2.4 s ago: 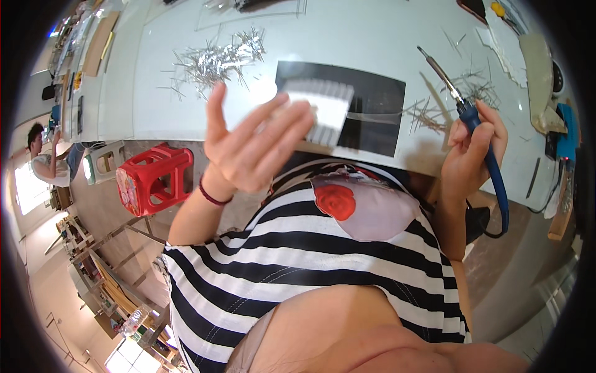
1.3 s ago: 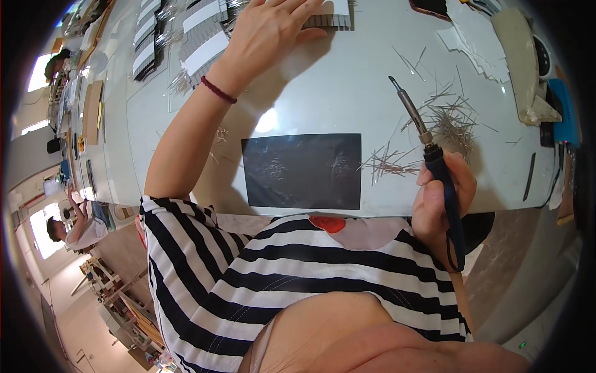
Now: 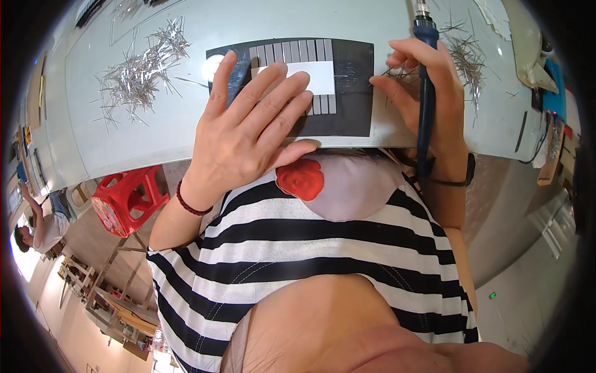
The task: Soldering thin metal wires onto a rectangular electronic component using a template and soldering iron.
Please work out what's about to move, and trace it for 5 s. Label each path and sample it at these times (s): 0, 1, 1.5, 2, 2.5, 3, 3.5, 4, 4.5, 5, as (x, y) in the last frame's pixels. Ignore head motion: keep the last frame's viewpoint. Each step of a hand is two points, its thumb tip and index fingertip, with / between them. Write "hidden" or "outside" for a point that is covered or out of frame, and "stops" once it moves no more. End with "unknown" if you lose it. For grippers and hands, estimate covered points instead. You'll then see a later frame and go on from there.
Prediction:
blue-handled soldering iron: (426, 32) (425, 45) (448, 72) (453, 106) (451, 57) (393, 37) stops
left hand: (311, 142)/(300, 93) (315, 142)/(311, 95) (313, 141)/(307, 97) (315, 142)/(309, 98) (330, 148)/(320, 94) (328, 147)/(317, 94) (326, 146)/(322, 87) stops
right hand: (383, 71)/(390, 43) (384, 79)/(396, 58) (483, 110)/(466, 67) (477, 100)/(468, 89) (432, 96)/(437, 60) (361, 78)/(367, 55) stops

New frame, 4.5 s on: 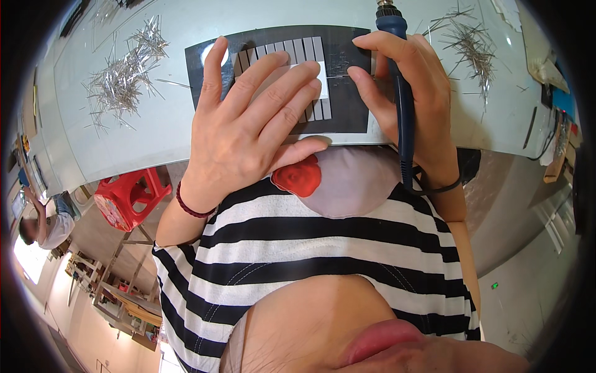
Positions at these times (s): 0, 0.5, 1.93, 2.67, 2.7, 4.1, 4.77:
blue-handled soldering iron: (391, 24) (388, 24) (466, 88) (437, 98) (437, 97) (429, 97) (467, 101)
right hand: (357, 71)/(356, 42) (356, 71)/(355, 42) (511, 106)/(493, 78) (447, 81)/(470, 107) (446, 81)/(470, 107) (440, 84)/(462, 107) (480, 88)/(482, 107)

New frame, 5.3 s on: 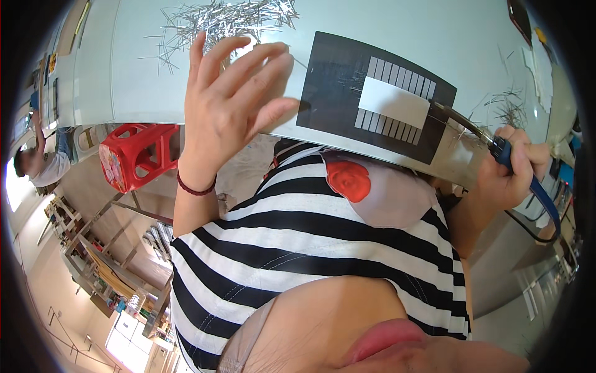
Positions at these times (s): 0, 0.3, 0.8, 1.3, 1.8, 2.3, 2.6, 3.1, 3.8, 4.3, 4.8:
blue-handled soldering iron: (501, 149) (484, 140) (469, 131) (459, 126) (457, 125) (453, 124) (452, 123) (450, 125) (439, 131) (431, 132) (430, 131)
thin metal wire: (297, 61) (340, 78) (359, 87) (352, 86) (350, 86) (349, 88) (348, 87) (348, 89) (344, 90) stops
left hand: (294, 101)/(284, 65) (335, 126)/(317, 78) (350, 138)/(335, 90) (349, 139)/(339, 86) (348, 139)/(333, 88) (347, 139)/(338, 91) (345, 140)/(331, 89) (347, 142)/(332, 91) stops
right hand: (519, 142)/(518, 158) (503, 127)/(505, 145) (484, 117)/(496, 138) (469, 110)/(486, 132) (474, 116)/(484, 134) (462, 110)/(480, 130) (460, 110)/(479, 131) (458, 112)/(476, 131) (443, 123)/(463, 138) (435, 127)/(458, 139) (434, 125)/(457, 138)

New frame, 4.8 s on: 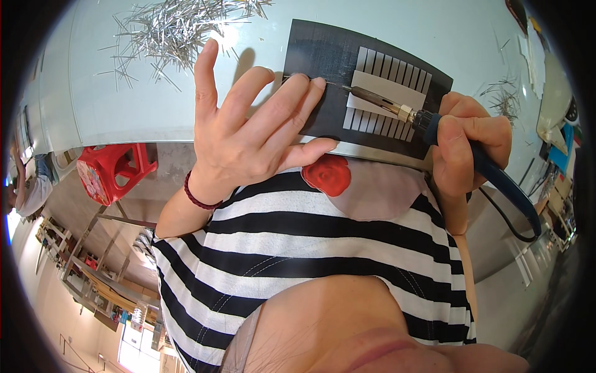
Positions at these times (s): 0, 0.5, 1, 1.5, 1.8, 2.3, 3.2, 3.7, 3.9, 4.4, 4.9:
blue-handled soldering iron: (426, 124) (424, 120) (423, 124) (488, 120) (516, 104) (490, 75) (467, 97) (470, 110) (466, 112) (468, 109) (475, 104)
striped solar cell panel with white tape: (387, 95) (387, 95) (387, 95) (387, 95) (391, 80) (345, 87) hidden hidden hidden hidden hidden
thin metal wire: hidden hidden hidden (453, 121) (459, 111) (425, 116) hidden hidden hidden hidden hidden
thin metal wire: (326, 83) (326, 81) (319, 82) (319, 72) (299, 73) (268, 76) hidden hidden hidden hidden hidden
small bunch of thin metal wires: hidden hidden hidden hidden hidden (454, 94) (431, 112) (441, 120) (445, 122) (445, 118) (442, 124)
left hand: (331, 137)/(314, 84) (334, 140)/(309, 79) (332, 145)/(291, 73) (330, 135)/(291, 62) (348, 139)/(354, 85) (320, 116)/(336, 96) unknown
right hand: (431, 117)/(458, 133) (428, 116)/(454, 135) (427, 120)/(456, 140) (510, 138)/(516, 119) (496, 117)/(501, 97) (461, 83)/(469, 72) (438, 106)/(455, 101) (445, 119)/(461, 116) (435, 121)/(460, 121) (439, 118)/(461, 116) (440, 114)/(463, 114)

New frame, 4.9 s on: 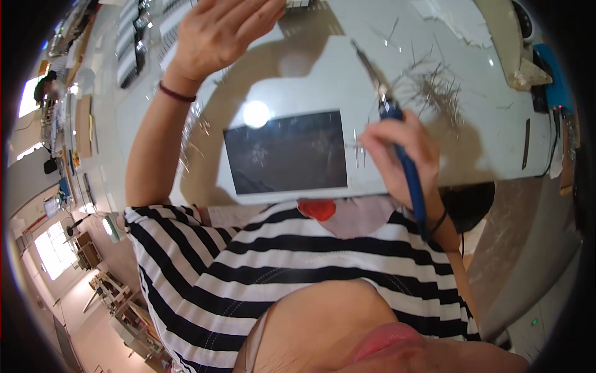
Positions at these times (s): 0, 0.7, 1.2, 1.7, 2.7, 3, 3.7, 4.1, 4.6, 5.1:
blue-handled soldering iron: (390, 112) (371, 108) (394, 91) (385, 92) (378, 107) (376, 105) (398, 99) (399, 99) (388, 112) (367, 105)
striped solar cell panel with white tape: (277, 5) (287, 141) (292, 135) (293, 137) (286, 135) stops
small bunch of thin metal wires: (359, 146) (365, 142) (389, 133) stops
thin metal wire: hidden hidden hidden (364, 129) (350, 137) (350, 141) (359, 139) (361, 136) (355, 139) (346, 143)
left hand: (276, 6)/outside (304, 190)/(296, 152) (308, 176)/(304, 147) (307, 172)/(303, 147) (335, 178)/(329, 145) (343, 178)/(341, 147) (340, 178)/(343, 146) (337, 176)/(340, 146) (332, 160)/(338, 144) (304, 153)/(305, 138)
right hand: (365, 137)/(372, 128) (362, 148)/(350, 128) (378, 121)/(369, 105) (366, 132)/(360, 110) (363, 137)/(352, 123) (360, 140)/(349, 122) (376, 135)/(368, 112) (379, 133)/(369, 114) (364, 138)/(360, 129) (359, 137)/(343, 126)

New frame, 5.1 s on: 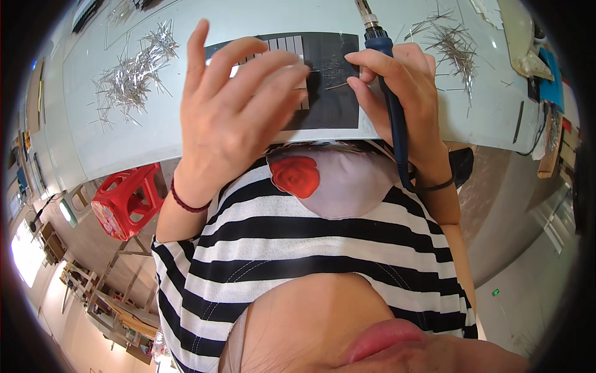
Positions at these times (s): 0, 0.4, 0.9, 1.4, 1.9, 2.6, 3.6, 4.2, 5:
blue-handled soldering iron: (377, 42) (379, 46) (436, 72) (432, 81) (434, 97) (416, 99) (413, 102) (417, 102) (424, 102)
striped solar cell panel with white tape: (269, 71) (265, 80) (276, 82) (279, 80) (282, 79) hidden (279, 84) stops
left hand: (289, 92)/(297, 70) (292, 126)/(287, 88) (302, 130)/(295, 92) (303, 130)/(298, 91) (303, 128)/(303, 90) unknown
right hand: (359, 79)/(348, 60) (348, 83)/(343, 62) (450, 87)/(445, 54) (440, 84)/(450, 72) (454, 89)/(451, 95) (436, 97)/(441, 99) (426, 100)/(437, 101) (429, 100)/(439, 101) (443, 87)/(451, 114)

